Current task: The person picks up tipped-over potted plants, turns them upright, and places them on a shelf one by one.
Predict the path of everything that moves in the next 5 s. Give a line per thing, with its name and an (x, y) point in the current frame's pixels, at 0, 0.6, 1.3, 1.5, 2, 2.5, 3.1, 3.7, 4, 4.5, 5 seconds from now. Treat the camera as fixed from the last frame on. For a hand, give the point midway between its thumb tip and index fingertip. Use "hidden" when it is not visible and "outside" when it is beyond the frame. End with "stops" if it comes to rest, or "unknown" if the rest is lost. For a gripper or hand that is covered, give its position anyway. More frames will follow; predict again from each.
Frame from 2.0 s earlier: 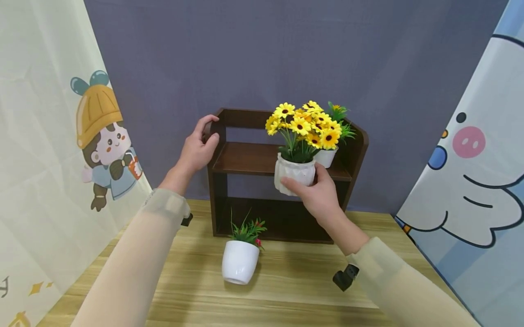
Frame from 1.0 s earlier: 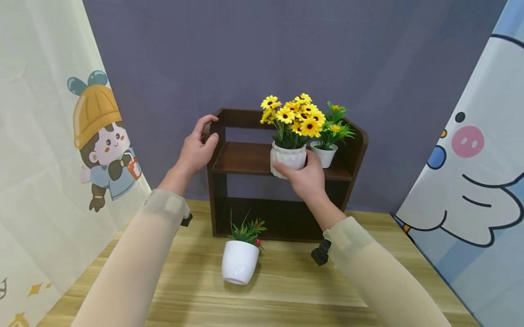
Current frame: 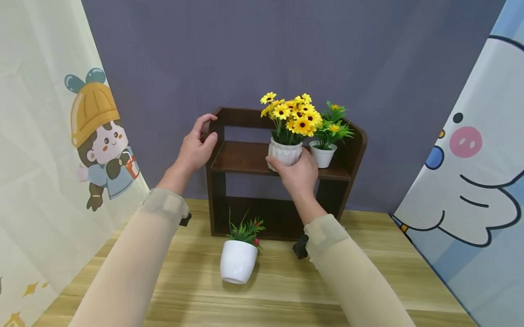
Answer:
right hand: (284, 153) (291, 155) (291, 154) (291, 154) (290, 154) (296, 159) (300, 208) (290, 244) (283, 250) (263, 264) (252, 263)

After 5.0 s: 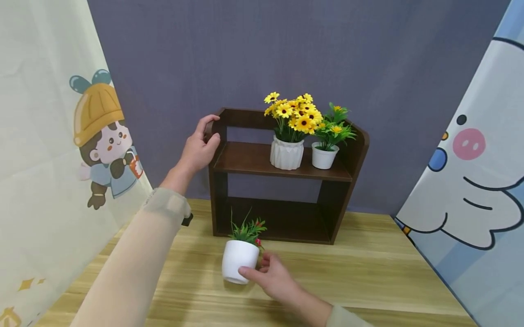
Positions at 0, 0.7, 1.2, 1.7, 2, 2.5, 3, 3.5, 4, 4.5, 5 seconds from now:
right hand: (253, 263) (241, 262) (239, 262) (241, 266) (242, 264) (242, 264) (244, 261) stops

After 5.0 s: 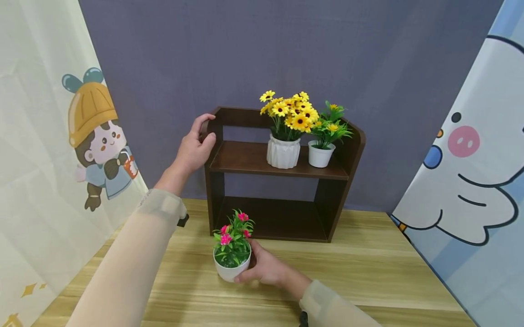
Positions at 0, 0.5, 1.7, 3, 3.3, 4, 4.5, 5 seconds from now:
pink flowers in smooth white pot: (232, 248) (233, 247) (249, 203) (246, 150) (246, 144) (244, 141) (242, 138) (241, 138)
right hand: (239, 260) (239, 261) (253, 218) (250, 165) (248, 160) (245, 156) stops

